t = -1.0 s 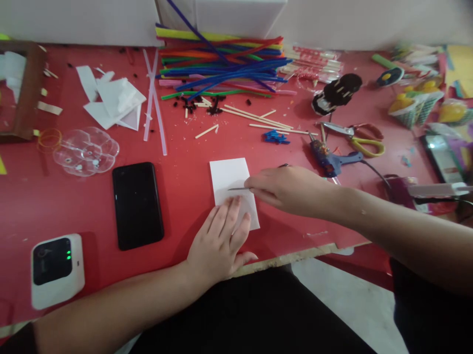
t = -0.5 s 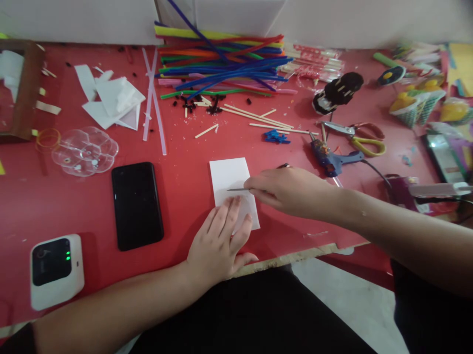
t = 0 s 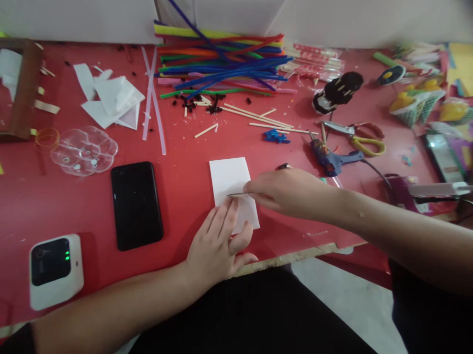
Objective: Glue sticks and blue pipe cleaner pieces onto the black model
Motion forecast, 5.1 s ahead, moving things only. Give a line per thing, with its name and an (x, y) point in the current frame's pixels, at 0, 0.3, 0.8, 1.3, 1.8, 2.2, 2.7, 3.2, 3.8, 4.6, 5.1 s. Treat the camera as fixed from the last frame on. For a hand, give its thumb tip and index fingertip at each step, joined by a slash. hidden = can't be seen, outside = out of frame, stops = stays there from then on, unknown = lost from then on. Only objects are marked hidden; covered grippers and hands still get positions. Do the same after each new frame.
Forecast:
craft knife with thin metal blade: (241, 194) (241, 194) (240, 194) (240, 194) (243, 186) (244, 198) (241, 208) (241, 189) (239, 196) (244, 195) (246, 195)
right hand: (252, 194)/(246, 195) (253, 195)/(247, 195) (253, 192)/(248, 196) (254, 194)/(247, 196) (255, 191)/(249, 192) (251, 196)/(249, 198) (249, 199)/(249, 199) (253, 190)/(246, 182) (262, 194)/(242, 192) unknown

